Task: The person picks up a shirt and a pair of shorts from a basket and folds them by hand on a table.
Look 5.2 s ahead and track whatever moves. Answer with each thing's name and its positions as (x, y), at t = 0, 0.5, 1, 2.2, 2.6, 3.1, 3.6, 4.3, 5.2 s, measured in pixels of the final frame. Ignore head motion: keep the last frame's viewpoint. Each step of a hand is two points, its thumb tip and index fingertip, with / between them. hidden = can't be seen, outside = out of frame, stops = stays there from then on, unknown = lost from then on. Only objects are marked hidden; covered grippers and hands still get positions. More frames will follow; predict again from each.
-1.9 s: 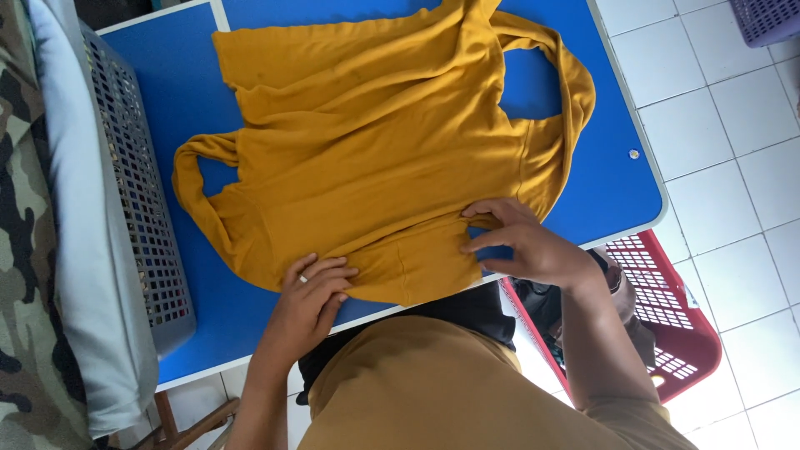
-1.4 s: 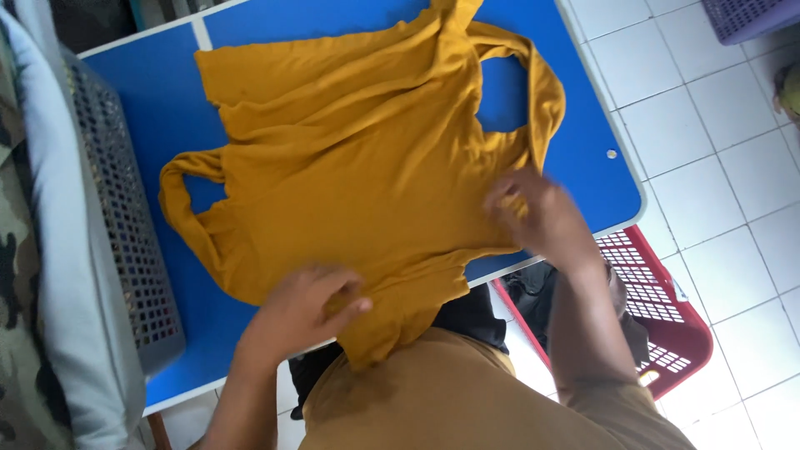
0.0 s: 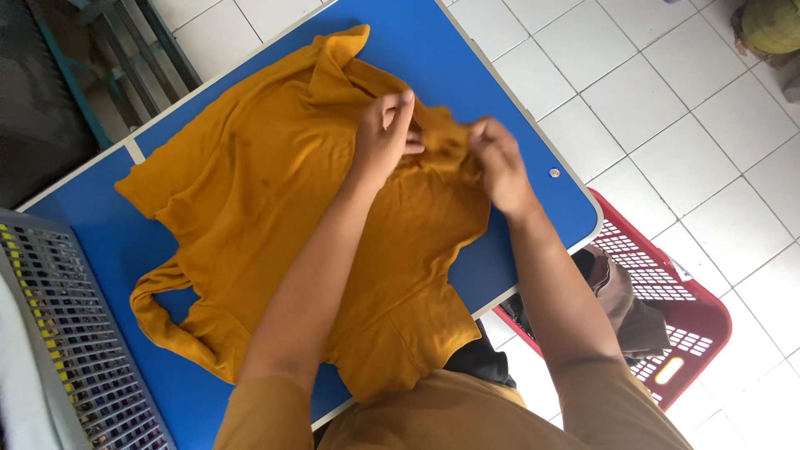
mustard yellow turtleneck shirt: (319, 219) (343, 216) (323, 216) (314, 230) (292, 240) (289, 231) (260, 250) (277, 245) (314, 233)
left hand: (411, 92)/(417, 102) (377, 54)/(310, 0) (329, 254)/(278, 205) (357, 342)/(307, 295) (232, 356)/(229, 367) (226, 368)/(220, 377) (228, 373)/(211, 364) (265, 372)/(253, 346) (286, 341)/(259, 326)
right hand: (474, 136)/(473, 151) (438, 176)/(449, 165) (477, 174)/(484, 171) (469, 208)/(467, 197) (373, 224)/(380, 213) (135, 321)/(178, 304) (88, 319)/(97, 316) (288, 207)/(304, 138) (396, 155)/(432, 111)

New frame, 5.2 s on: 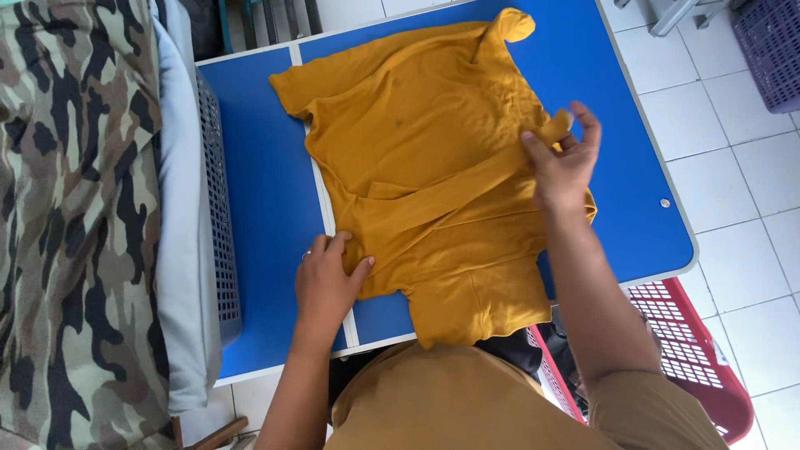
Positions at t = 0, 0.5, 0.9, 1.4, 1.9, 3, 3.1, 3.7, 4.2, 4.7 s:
mustard yellow turtleneck shirt: (431, 175) (433, 176) (437, 172) (431, 170) (427, 174) (442, 175) (442, 177) (436, 152) (433, 159) (429, 172)
left hand: (372, 260)/(350, 238) (356, 208)/(361, 181) (338, 196)/(337, 194) (297, 203)/(298, 198) (319, 191)/(307, 176) (432, 339)/(438, 320) (438, 335)/(437, 323) (423, 291)/(412, 241) (365, 302)/(372, 257) (351, 318)/(354, 281)
right hand: (527, 135)/(577, 106) (560, 150)/(547, 127) (547, 154)/(557, 136) (556, 147)/(585, 133) (557, 160)/(569, 143) (538, 318)/(529, 301) (534, 309)/(537, 308) (502, 253)/(495, 220) (542, 243)/(538, 200) (546, 283)/(536, 253)

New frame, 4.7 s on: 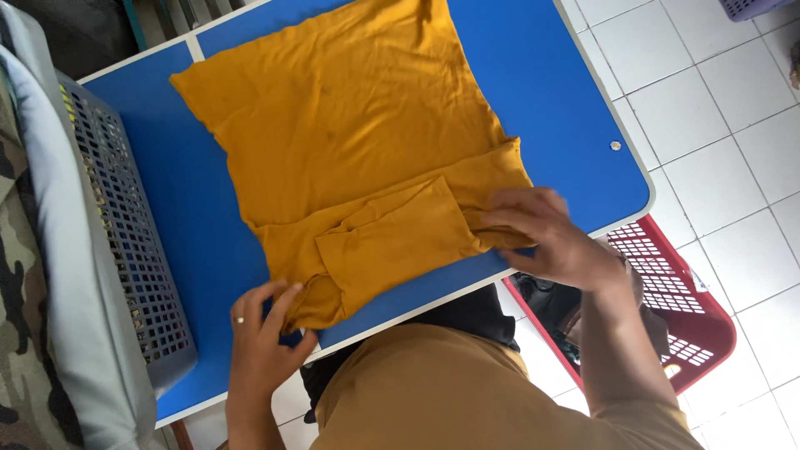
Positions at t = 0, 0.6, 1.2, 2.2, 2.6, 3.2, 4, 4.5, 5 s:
mustard yellow turtleneck shirt: (356, 156) (359, 176) (365, 193) (355, 153) (349, 146) (331, 146) (341, 149) (346, 147) (338, 154)
left hand: (307, 323)/(300, 286) (306, 331)/(306, 301) (295, 320)/(303, 307) (215, 156)/(221, 159) (203, 135)/(204, 132) (199, 132)/(172, 113) (252, 151)/(203, 152) (243, 150)/(223, 151) (217, 155)/(216, 123)
right hand: (499, 252)/(481, 225) (510, 272)/(489, 216) (513, 225)/(508, 238) (462, 44)/(463, 49) (449, 60)/(456, 43) (420, 54)/(441, 17) (408, 78)/(434, 46) (437, 78)/(464, 59) (432, 58)/(455, 19)

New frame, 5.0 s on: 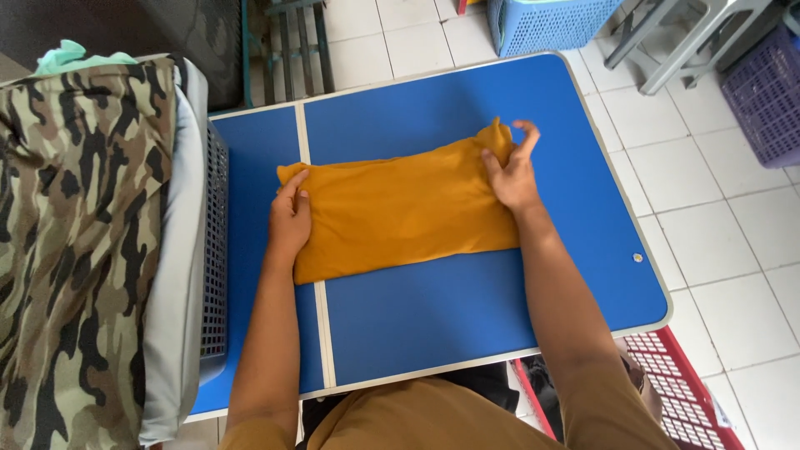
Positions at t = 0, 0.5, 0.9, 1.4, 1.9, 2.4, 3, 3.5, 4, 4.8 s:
mustard yellow turtleneck shirt: (400, 210) (397, 235) (351, 257) (136, 250) (20, 308) (67, 266) (87, 252) stops
black Nike shorts: (567, 385) (567, 385) (567, 385) (567, 385) (567, 385) (567, 385) (567, 385) (567, 385) (567, 385) (583, 346)
left hand: (298, 191)/(305, 167) (308, 281)/(289, 238) (298, 411)/(272, 374) outside outside (123, 366)/(40, 309) (141, 349)/(67, 294) (4, 423)/outside (409, 289)/(419, 269) (583, 322)/(579, 302)
right hand: (487, 151)/(512, 127) (481, 166)/(494, 119) (416, 127)/(407, 81) outside unknown

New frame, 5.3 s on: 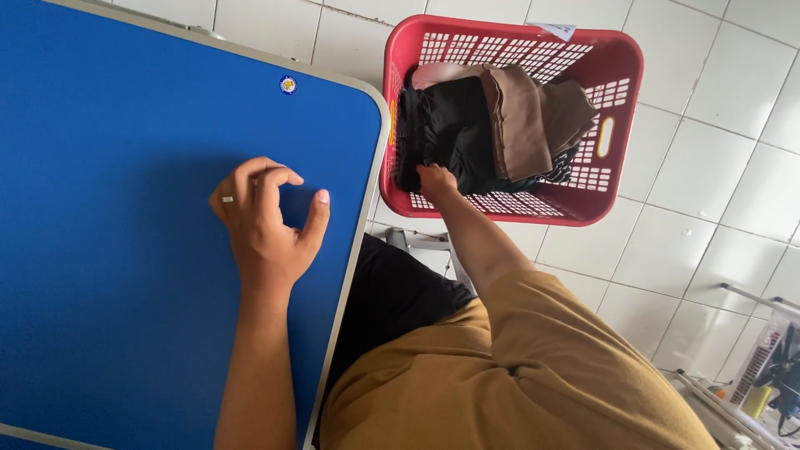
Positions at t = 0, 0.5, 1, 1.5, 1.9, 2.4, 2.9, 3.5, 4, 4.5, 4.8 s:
black Nike shorts: (448, 131) (468, 150) (497, 175) (427, 419) outside outside (106, 428) (68, 437) (87, 422) (90, 406) (78, 407)
left hand: (323, 192)/(300, 186) (324, 188)/(303, 184) (419, 245)/(396, 201) (431, 317)/(439, 267) (257, 403)/(220, 370) outside (73, 435)/outside (52, 439)/(25, 441) (94, 417)/(10, 434) (81, 435)/(96, 427) (143, 444)/(86, 425)
right hand: (422, 189)/(415, 169) (472, 129)/(476, 130) (590, 186)/(602, 180) (456, 424)/(459, 376) (374, 354)/(326, 316) (19, 334)/outside (97, 240)/(62, 178) (34, 165)/(15, 140) (146, 323)/(59, 286) (116, 277)/(75, 212) (183, 286)/(93, 216)

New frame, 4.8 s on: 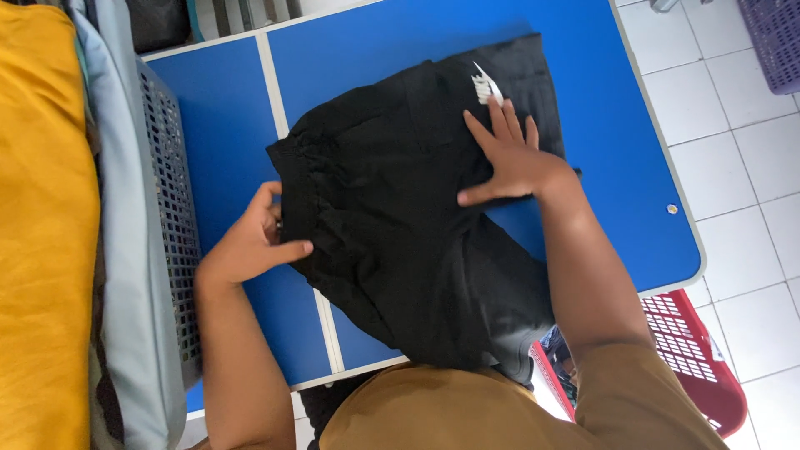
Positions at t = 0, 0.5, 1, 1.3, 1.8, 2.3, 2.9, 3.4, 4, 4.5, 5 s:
black Nike shorts: (419, 200) (408, 185) (394, 149) (398, 154) (396, 153) (400, 152) (398, 160) (394, 160) (388, 156) (382, 161) (379, 166)
left hand: (309, 247)/(298, 191) (309, 220)/(284, 171) (271, 172)/(238, 151) (290, 222)/(258, 189) (294, 189)/(243, 144) (292, 182)/(261, 165) (279, 193)/(227, 162) (256, 169)/(223, 150) (285, 187)/(243, 140) (290, 187)/(253, 141) (261, 169)/(239, 143)
right hand: (455, 202)/(466, 116) (457, 241)/(471, 195) (445, 185)/(459, 146) (471, 128)/(500, 151) (449, 178)/(474, 114) (456, 157)/(497, 98) (488, 133)/(517, 118) (525, 103)/(534, 102) (455, 170)/(473, 138) (444, 173)/(452, 119) (464, 137)/(465, 89)

